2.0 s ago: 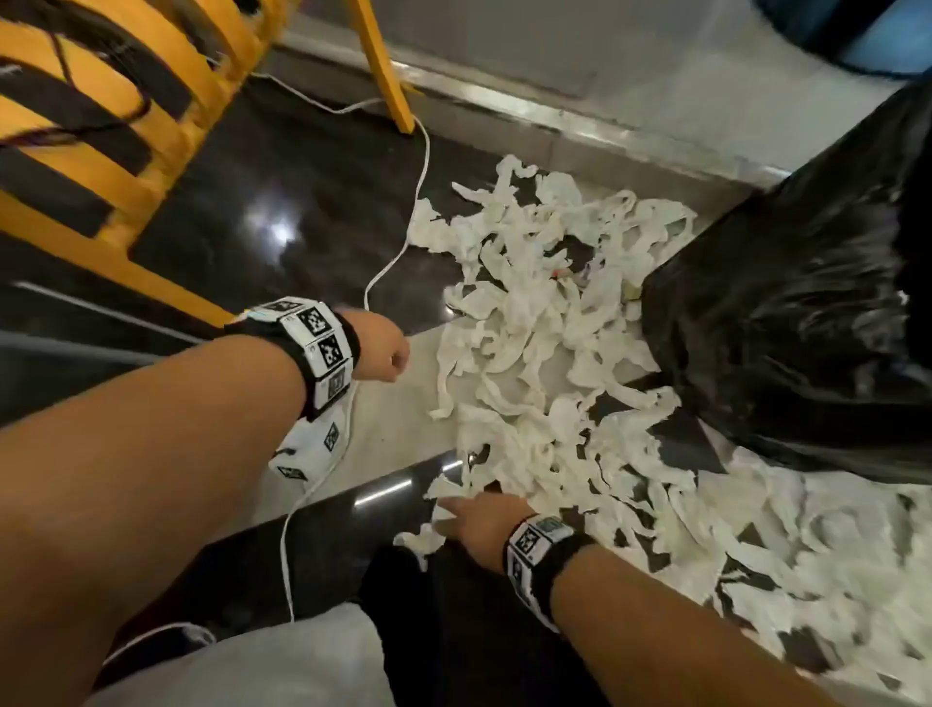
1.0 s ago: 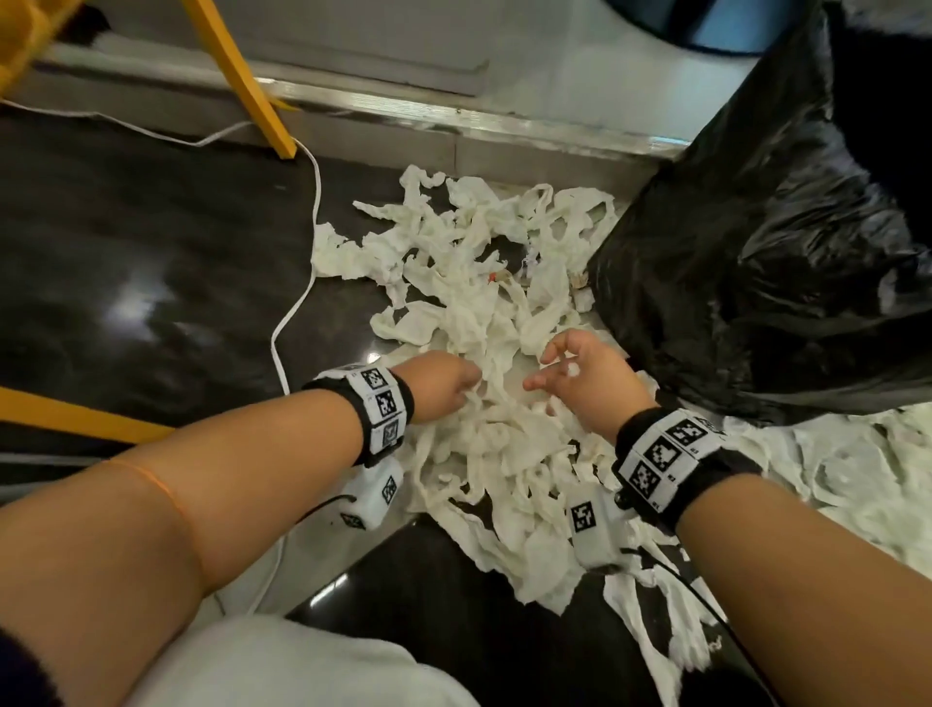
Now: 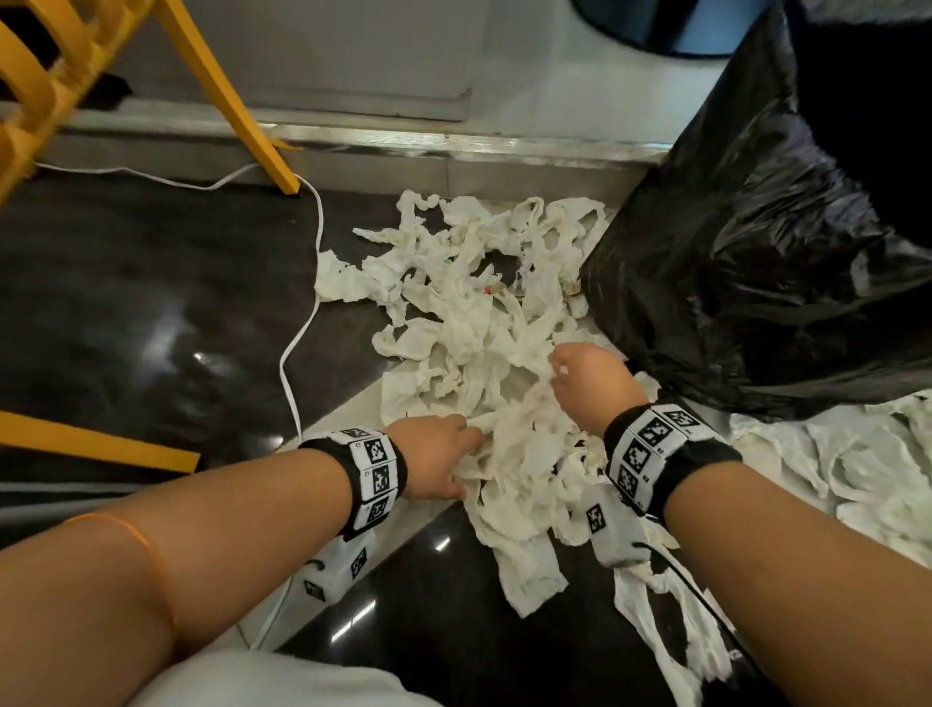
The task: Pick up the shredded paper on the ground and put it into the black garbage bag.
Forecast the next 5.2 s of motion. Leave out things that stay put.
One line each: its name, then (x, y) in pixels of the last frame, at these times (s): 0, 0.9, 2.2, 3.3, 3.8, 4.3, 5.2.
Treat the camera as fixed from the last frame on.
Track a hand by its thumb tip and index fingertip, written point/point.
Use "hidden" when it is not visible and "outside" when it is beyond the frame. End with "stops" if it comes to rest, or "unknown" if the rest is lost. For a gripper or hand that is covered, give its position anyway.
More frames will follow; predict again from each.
wad of white shredded paper: (536, 430) (538, 411) (522, 335) outside outside hidden hidden
wad of white shredded paper: (473, 445) (477, 427) (445, 400) (450, 300) outside hidden hidden
left hand: (469, 494)/(478, 443) (467, 448)/(454, 428) (424, 418)/(435, 401) (406, 322)/(424, 324) outside (824, 114)/(839, 99) (442, 430)/(441, 435)
right hand: (561, 378)/(555, 378) (525, 398)/(563, 400) (533, 353)/(524, 325) outside outside outside (499, 395)/(463, 371)

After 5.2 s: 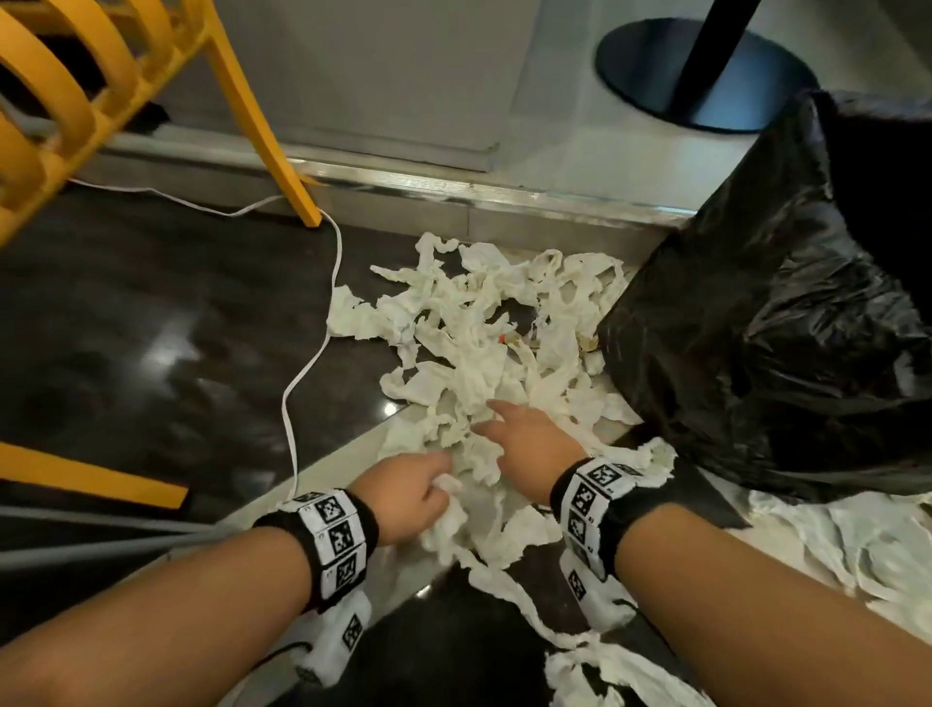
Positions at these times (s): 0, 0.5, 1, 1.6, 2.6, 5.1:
bunch of white paper strips: (449, 503) (420, 472) (424, 471) (423, 537) (416, 475) (814, 319)
bunch of white paper strips: (488, 437) (484, 429) (506, 527) (533, 480) (526, 607) hidden
left hand: (447, 488)/(446, 494) (378, 488)/(427, 443) (413, 525)/(411, 489) (411, 542)/(417, 525) (417, 501)/(408, 491) unknown
right hand: (509, 453)/(472, 424) (479, 419)/(483, 415) (516, 562)/(490, 536) (513, 472)/(517, 466) (550, 643)/(536, 603) unknown

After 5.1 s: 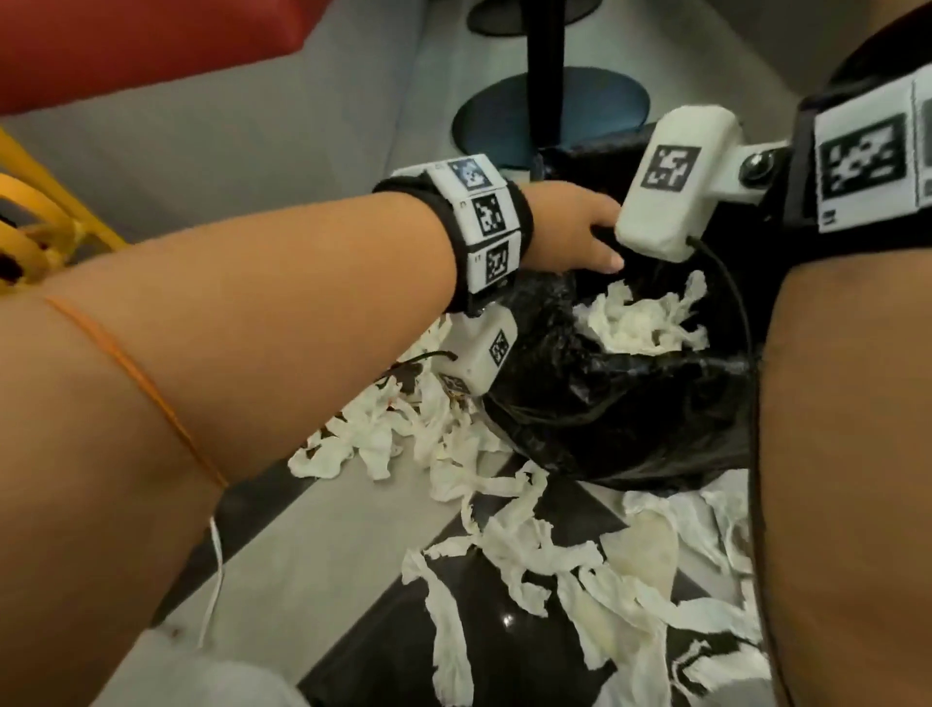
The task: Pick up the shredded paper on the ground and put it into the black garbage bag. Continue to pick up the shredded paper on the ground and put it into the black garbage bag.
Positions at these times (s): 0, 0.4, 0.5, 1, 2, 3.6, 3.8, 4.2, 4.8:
handful of white paper shreds: (364, 434) (364, 434) (361, 435) (341, 436) (308, 462) (322, 464) (315, 470) (306, 478) (272, 433)
handful of white paper shreds: (444, 620) (444, 620) (444, 620) (429, 623) (415, 433) (396, 443) (396, 480) (359, 362) (598, 209)

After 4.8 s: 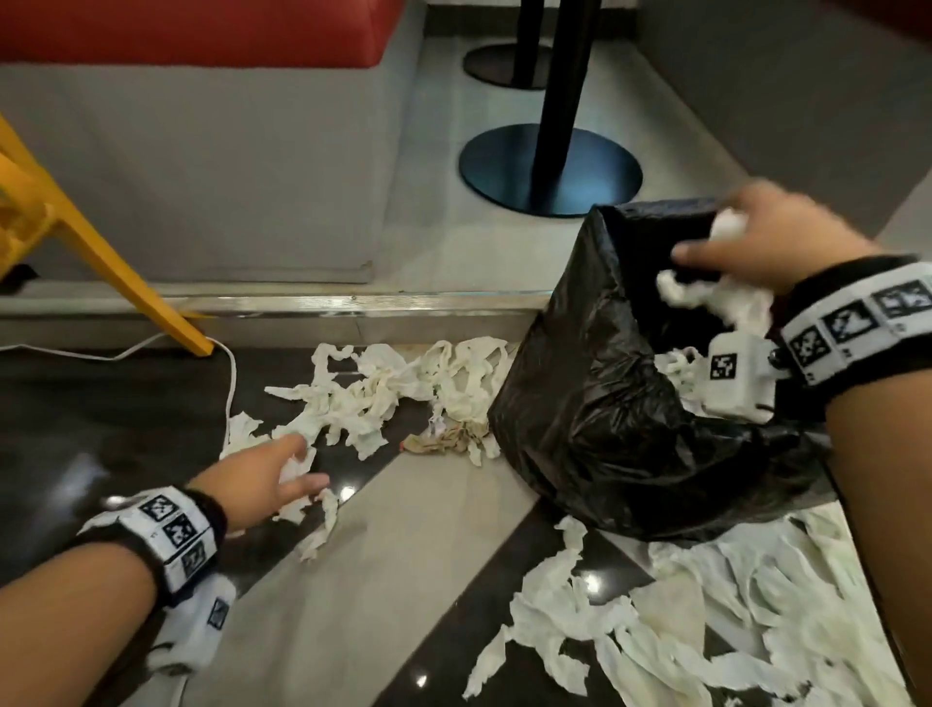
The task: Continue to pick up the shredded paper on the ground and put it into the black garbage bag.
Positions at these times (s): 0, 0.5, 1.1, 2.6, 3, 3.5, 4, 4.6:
handful of white paper shreds: (296, 478) (853, 129) hidden hidden hidden hidden hidden hidden
handful of white paper shreds: (724, 280) (719, 384) (719, 384) hidden hidden hidden hidden hidden
clump of white paper strips: (328, 415) (328, 415) (328, 415) (265, 499) (297, 505) (296, 494) (288, 502) (276, 505)
clump of white and brown paper: (546, 612) (546, 612) (546, 612) (546, 612) (448, 594) (448, 574) (455, 471) (403, 419)
left hand: (328, 479)/(307, 466) (801, 180)/(840, 149) (304, 434)/(314, 410) (320, 559)/(330, 503) (318, 528)/(320, 520) (345, 516)/(341, 454) (313, 533)/(319, 521) (268, 543)/(273, 532)
right hand: (677, 240)/(722, 201) outside (607, 80)/(601, 85) (473, 506)/(462, 506) (466, 651)/(423, 567) (440, 570)/(452, 574) (475, 471)/(443, 445) (409, 419)/(416, 429)

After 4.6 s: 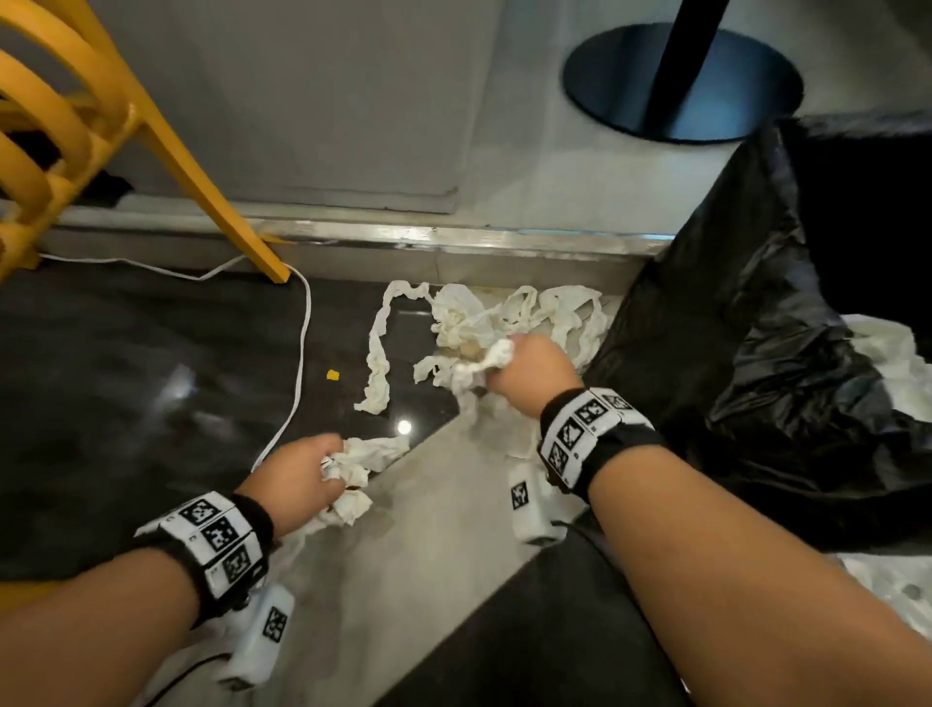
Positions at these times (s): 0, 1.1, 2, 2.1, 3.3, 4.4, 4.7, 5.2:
clump of white paper strips: (354, 469) (781, 203) hidden hidden hidden hidden hidden hidden
clump of white and brown paper: (485, 372) outside hidden hidden hidden hidden hidden hidden
spiky bunch of white paper strips: (459, 321) hidden (467, 325) (455, 333) (456, 359) (389, 377) (325, 396) (300, 442)
bundle of white paper strips: hidden hidden hidden hidden (458, 357) (489, 419) (465, 394) (424, 392)
left hand: (337, 483)/(343, 474) (808, 189)/(809, 183) (465, 339)/(465, 339) (411, 378)/(413, 370) (433, 393)/(417, 406) (381, 383)/(356, 403) (319, 398)/(301, 420) (294, 441)/(272, 456)
right hand: (491, 373)/(499, 384) outside outside (651, 140)/(642, 124) (503, 397)/(500, 396) (520, 474)/(510, 471) (488, 394)/(500, 406) (419, 417)/(384, 381)

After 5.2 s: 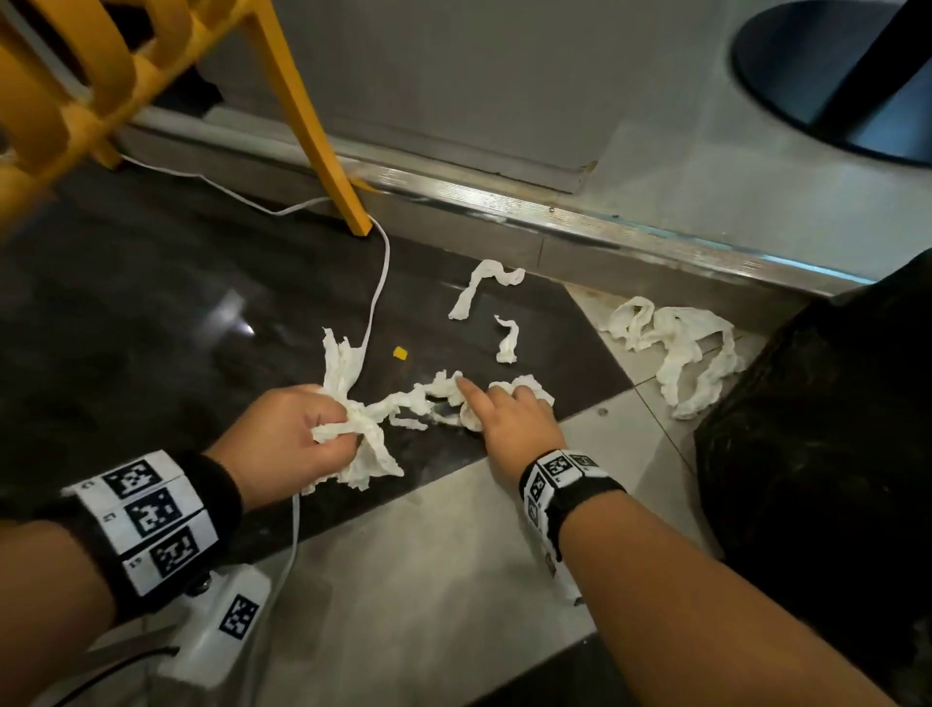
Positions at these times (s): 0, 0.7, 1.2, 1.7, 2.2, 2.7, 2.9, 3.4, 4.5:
spiky bunch of white paper strips: (354, 423) (315, 435) (303, 442) (299, 441) (374, 422) (343, 456) (351, 442) (381, 398) (567, 402)
bundle of white paper strips: (502, 398) (478, 341) (447, 321) (646, 328) (628, 351) (602, 409) (597, 416) (619, 422) (675, 573)
left hand: (359, 437)/(331, 450) (314, 458)/(283, 474) (291, 472)/(262, 492) (292, 470)/(266, 487) (363, 456)/(339, 463) (331, 496)/(302, 503) (335, 472)/(309, 482) (379, 430)/(347, 453) (567, 417)/(558, 404)
right hand: (492, 428)/(461, 376) (502, 359)/(489, 330) (466, 335)/(442, 304) (646, 345)/(638, 333) (620, 367)/(625, 351) (613, 437)/(608, 424) (590, 430)/(586, 410) (602, 420)/(608, 426) (630, 581)/(628, 567)

